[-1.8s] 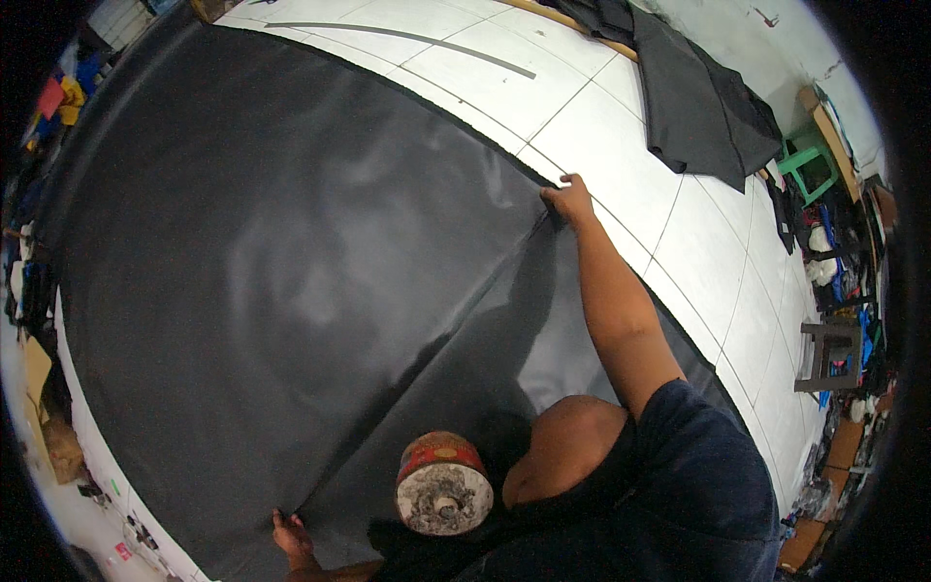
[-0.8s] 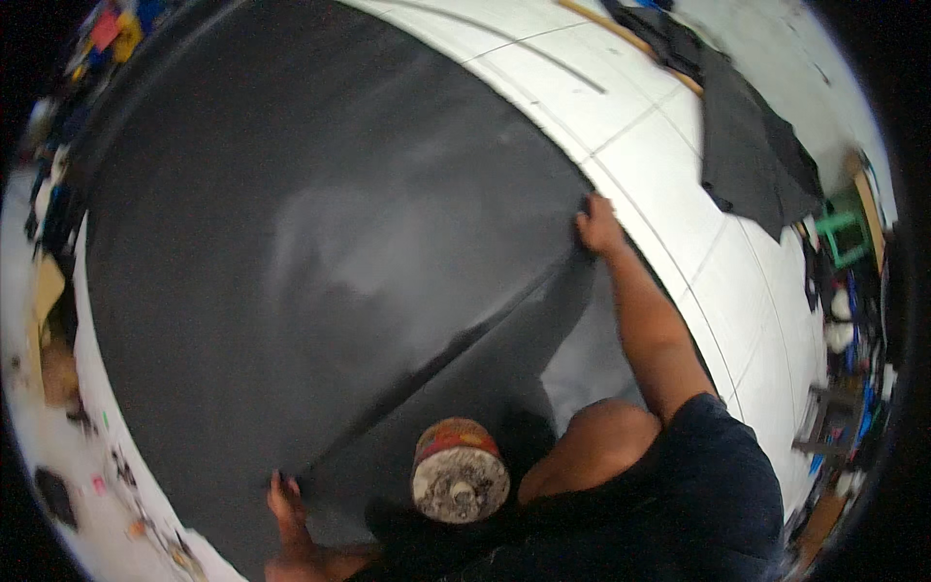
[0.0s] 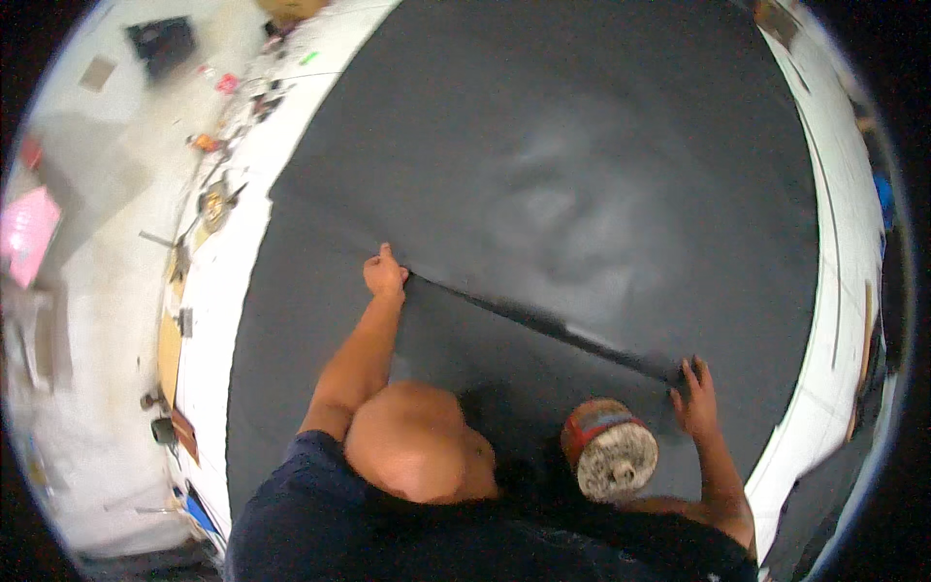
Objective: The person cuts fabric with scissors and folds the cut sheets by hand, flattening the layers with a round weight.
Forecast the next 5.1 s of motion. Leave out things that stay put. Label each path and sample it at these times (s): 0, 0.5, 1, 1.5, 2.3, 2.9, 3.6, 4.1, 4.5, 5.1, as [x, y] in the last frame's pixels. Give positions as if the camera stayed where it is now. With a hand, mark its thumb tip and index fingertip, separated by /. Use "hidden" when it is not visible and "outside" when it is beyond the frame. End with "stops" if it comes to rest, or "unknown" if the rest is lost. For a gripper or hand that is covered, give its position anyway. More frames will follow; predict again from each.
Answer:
round red can weight: [610, 450] [610, 450] [610, 450] [610, 450] [610, 450] [610, 433] [671, 322] [687, 314] stops
black faux-leather sheet: [560, 182] [562, 174] [552, 172] [553, 196] [548, 188] [589, 193] [607, 189] [637, 99] stops
left hand: [387, 244]/[387, 258] [329, 214]/[290, 203] [336, 220]/[307, 228] [435, 284]/[432, 252] [440, 294]/[438, 260] [435, 286]/[434, 250] [426, 302]/[429, 261] [700, 349]/[681, 332] unknown
right hand: [674, 392]/[685, 361] [677, 396]/[688, 355] [682, 414]/[692, 366] [684, 395]/[690, 362] [664, 401]/[674, 376] [621, 456]/[628, 431] [666, 341]/[681, 327] [729, 406]/[732, 390] unknown

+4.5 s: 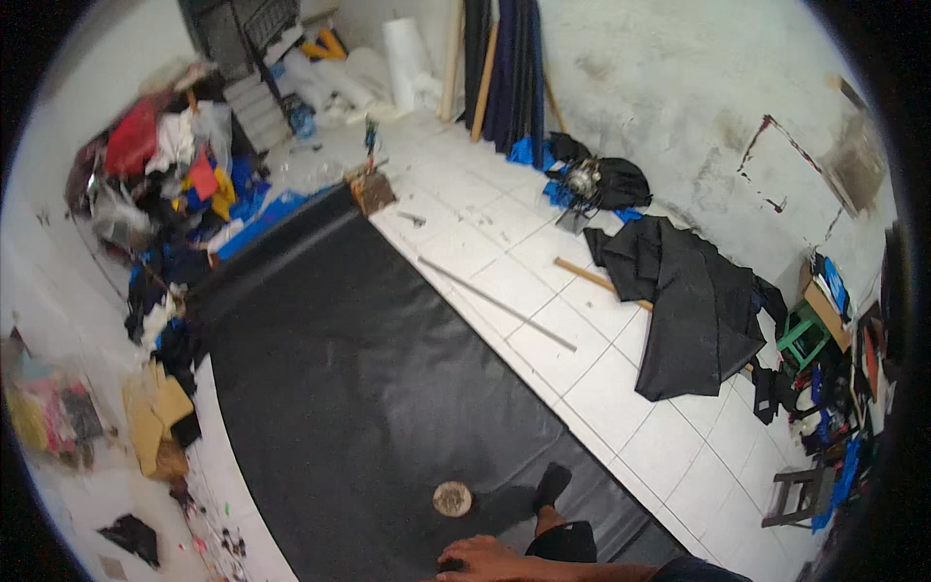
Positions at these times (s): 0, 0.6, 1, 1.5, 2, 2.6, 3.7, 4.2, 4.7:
right hand: [447, 565]/[447, 550] [586, 410]/[577, 418] [600, 292]/[597, 302] [580, 205]/[579, 216] [518, 177]/[519, 185] [442, 163]/[444, 173] [377, 266]/[366, 267] [393, 269]/[379, 272] [404, 266]/[392, 271]

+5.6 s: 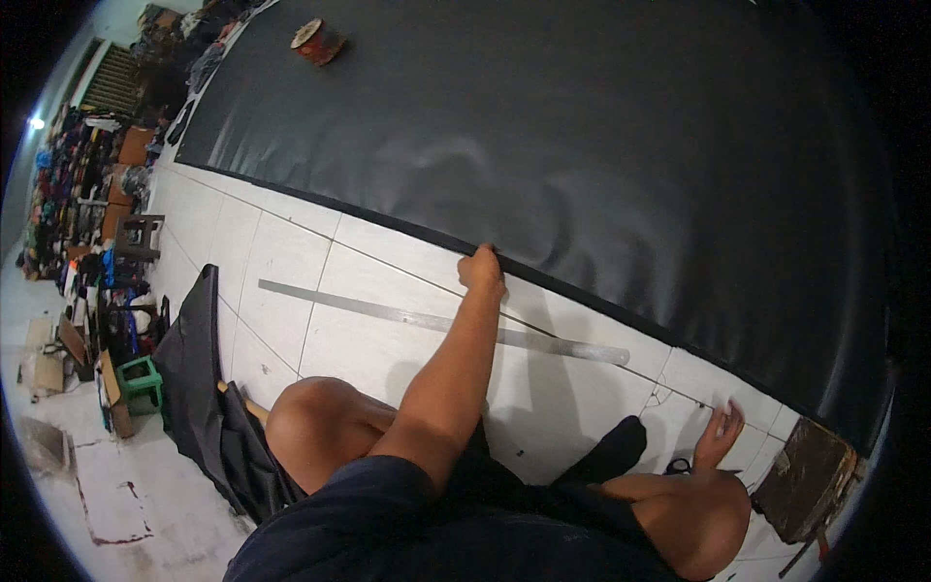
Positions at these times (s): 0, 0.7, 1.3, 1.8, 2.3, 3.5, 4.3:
black-handled scissors: [679, 467] [679, 467] [710, 475] [674, 409] [672, 402] [664, 360] [685, 308]
left hand: [491, 239]/[492, 246] [527, 255]/[504, 241] [656, 351]/[672, 315] [659, 339]/[666, 330] [662, 346]/[673, 332] [647, 358]/[668, 338] [634, 364]/[659, 340]
right hand: [724, 413]/[733, 403] [651, 497]/[654, 500] [681, 471]/[677, 478] [647, 441]/[650, 444] [657, 442]/[654, 427] [654, 370]/[646, 388] [672, 326]/[659, 346]

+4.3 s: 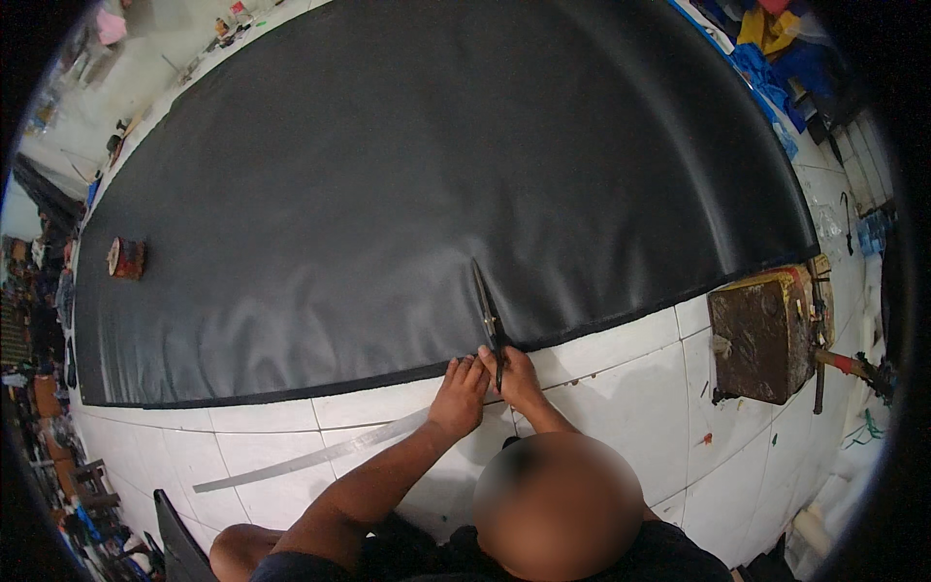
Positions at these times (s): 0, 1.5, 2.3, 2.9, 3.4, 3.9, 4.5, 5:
black-handled scissors: [490, 320] [454, 203] [439, 138] [435, 115] [436, 122] [426, 99] [413, 53] [409, 53]
left hand: [477, 397]/[484, 363] [508, 402]/[502, 359] [506, 405]/[504, 365] [460, 212]/[428, 181] [457, 202]/[423, 171] [459, 218]/[426, 189] [467, 227]/[431, 201] [386, 71]/[371, 62]
right hand: [481, 348]/[489, 367] [441, 210]/[455, 237] [424, 139]/[436, 164] [424, 119]/[434, 141] [425, 128]/[437, 149] [414, 100]/[426, 119] [403, 51]/[412, 72] [398, 55]/[409, 69]

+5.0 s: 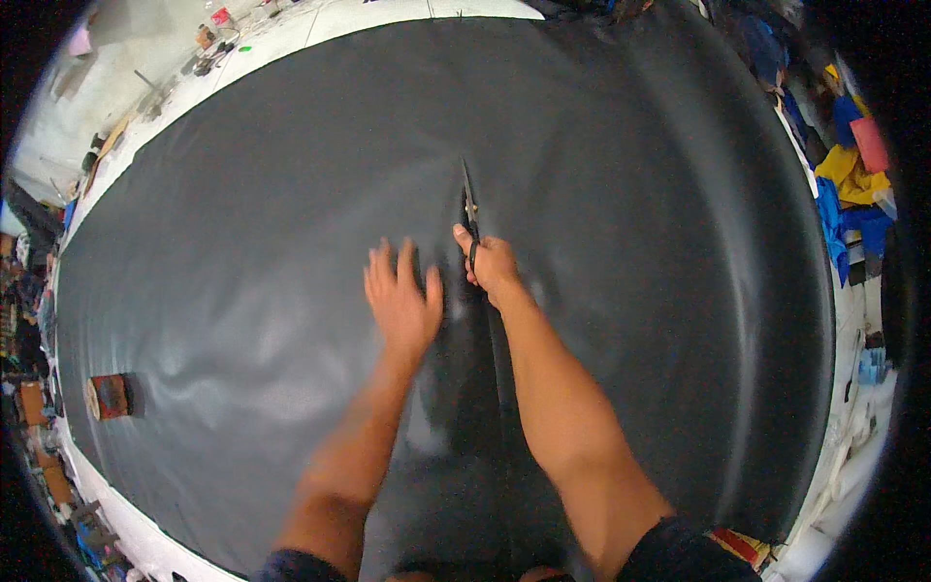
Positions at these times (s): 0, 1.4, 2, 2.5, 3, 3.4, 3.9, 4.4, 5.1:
black-handled scissors: [471, 214] [431, 41] [419, 20] [431, 30] [644, 410] [646, 402] outside outside outside
black faux-leather roll with loose length: [669, 276] [669, 276] [669, 276] [669, 276] [669, 276] [669, 276] [669, 276] [669, 276] [684, 436]
left hand: [434, 271]/[407, 242] [442, 267]/[410, 230] [448, 275]/[415, 243] [440, 272]/[409, 240] [454, 248]/[414, 215] [419, 285]/[389, 242] outside outside outside
right hand: [454, 226]/[469, 257] [430, 82]/[441, 106] [425, 42]/[436, 59] [457, 85]/[461, 110] [611, 434]/[640, 433] [599, 406]/[636, 407] outside/[613, 581] outside [532, 574]/[556, 556]

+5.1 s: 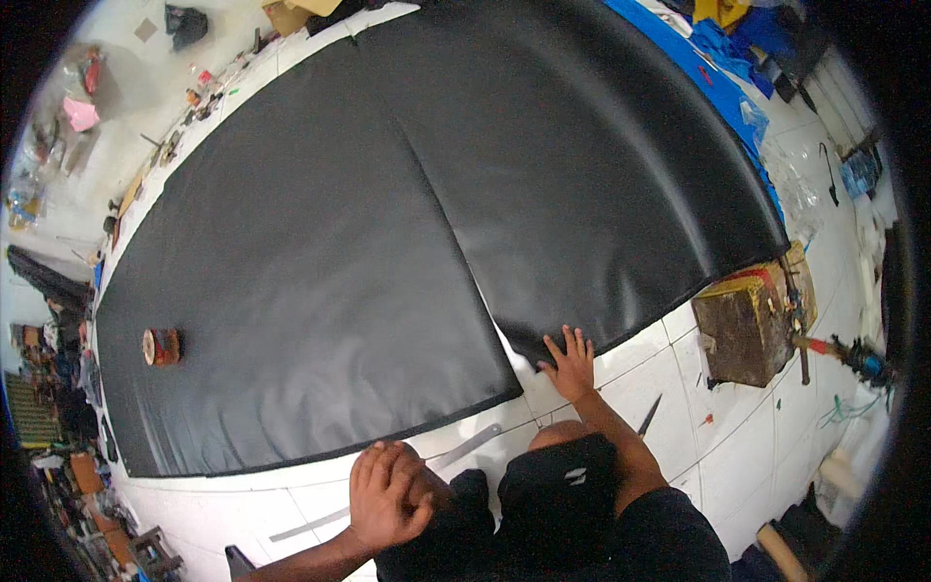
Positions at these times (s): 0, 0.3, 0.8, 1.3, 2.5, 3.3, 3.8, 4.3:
black faux-leather roll with loose length: [582, 167] [575, 131] [623, 13] outside outside [145, 110] [102, 179] [69, 274]
left hand: [425, 495]/[412, 459] [446, 546]/[441, 517] [543, 162]/[517, 193] outside [199, 17]/[207, 22] [117, 142]/[120, 145] [87, 194]/[92, 197] [65, 242]/[71, 240]
right hand: [539, 366]/[552, 335] [639, 271]/[632, 292] [756, 233]/[739, 239] unknown

